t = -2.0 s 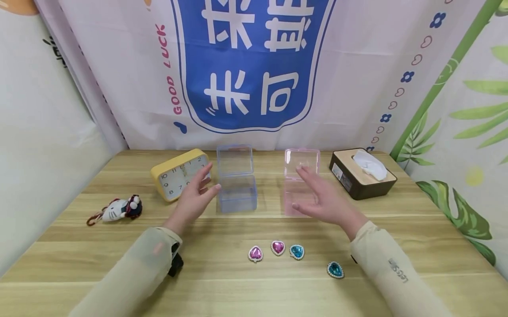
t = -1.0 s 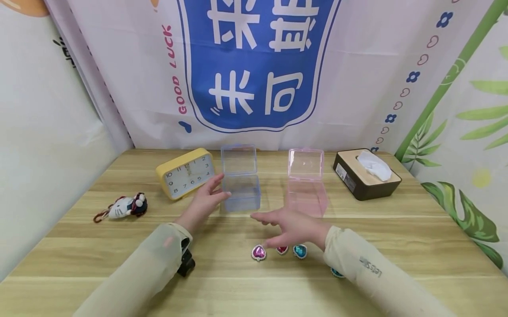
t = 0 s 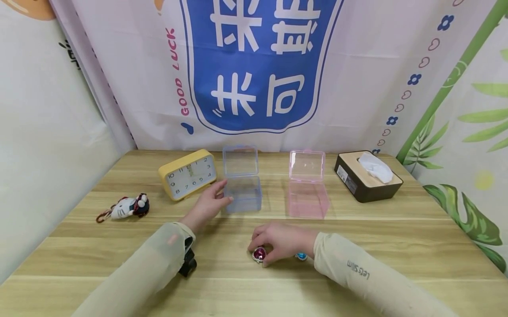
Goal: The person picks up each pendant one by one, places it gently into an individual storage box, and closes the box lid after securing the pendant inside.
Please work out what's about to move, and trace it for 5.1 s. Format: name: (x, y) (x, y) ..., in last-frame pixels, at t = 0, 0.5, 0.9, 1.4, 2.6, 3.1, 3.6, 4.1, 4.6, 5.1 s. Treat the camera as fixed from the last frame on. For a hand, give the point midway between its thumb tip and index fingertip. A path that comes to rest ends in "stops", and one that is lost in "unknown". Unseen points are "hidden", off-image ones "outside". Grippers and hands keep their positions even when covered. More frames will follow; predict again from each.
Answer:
pink heart pendant: (259, 254) (259, 254) (261, 254) (263, 243) (255, 206) (249, 193) (244, 187) (241, 188) (239, 189) (240, 203)
right hand: (248, 257) (249, 259) (251, 260) (253, 249) (245, 209) (238, 195) (234, 189) (229, 192) stops

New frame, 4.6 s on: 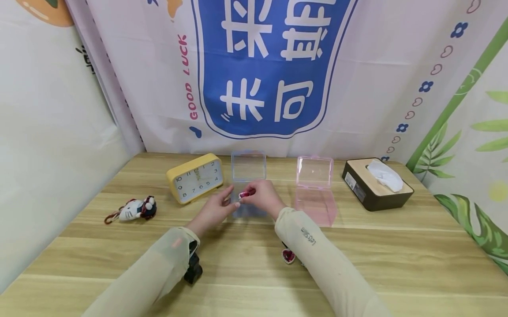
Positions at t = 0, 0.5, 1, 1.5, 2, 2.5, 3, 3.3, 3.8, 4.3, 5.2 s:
pink heart pendant: (246, 194) (246, 208) stops
right hand: (235, 198) (237, 195) (244, 190) (249, 196) (258, 206) (262, 217) (269, 230) (271, 239) (274, 250) (278, 257) (275, 253)

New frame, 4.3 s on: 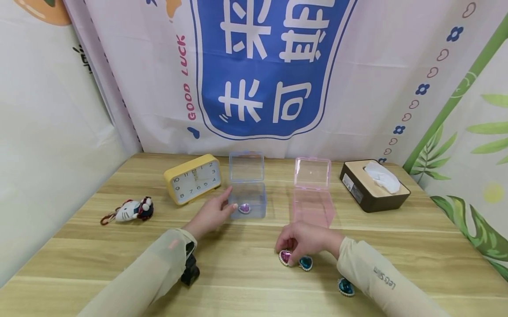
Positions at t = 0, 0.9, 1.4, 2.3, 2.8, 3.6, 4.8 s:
pink heart pendant: (286, 257) (283, 253) (275, 243) (266, 225) (261, 217) (252, 206) (247, 197)
right hand: (276, 258) (273, 254) (265, 241) (258, 220) (253, 212) (246, 202) (242, 195)

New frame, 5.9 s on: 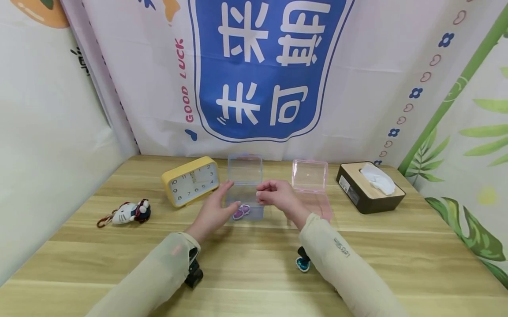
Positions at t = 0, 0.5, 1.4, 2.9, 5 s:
left hand: (231, 191) (250, 194) (273, 197) (290, 199) (290, 200)
right hand: (250, 193) (270, 196) (293, 221) (295, 253) (298, 251)

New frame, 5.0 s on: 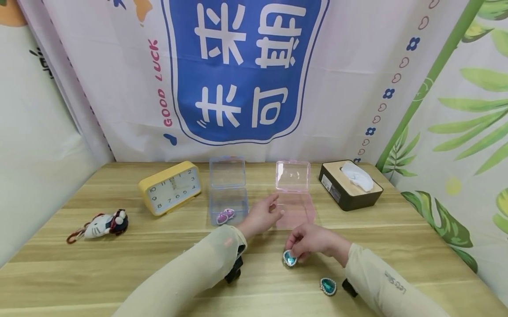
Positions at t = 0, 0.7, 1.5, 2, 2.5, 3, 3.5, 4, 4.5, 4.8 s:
blue heart pendant: (290, 258) (294, 233) (292, 208) (287, 199) (283, 204) (285, 212) stops
right hand: (284, 253) (289, 228) (289, 205) (285, 198) (280, 201) (281, 201) (286, 197) (292, 205) (296, 221) (299, 229)

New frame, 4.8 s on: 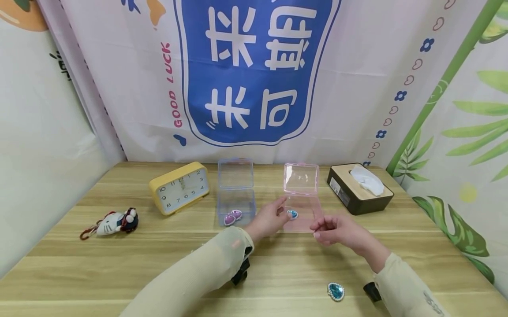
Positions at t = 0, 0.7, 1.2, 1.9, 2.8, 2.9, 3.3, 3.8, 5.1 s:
blue heart pendant: (336, 291) (336, 291) (336, 291) (334, 290) (334, 290) (334, 290) (330, 282) (322, 262) (307, 208)
right hand: (307, 232) (320, 262) (325, 278) (327, 285) (328, 285) (328, 284) (324, 276) (316, 256) (304, 207)

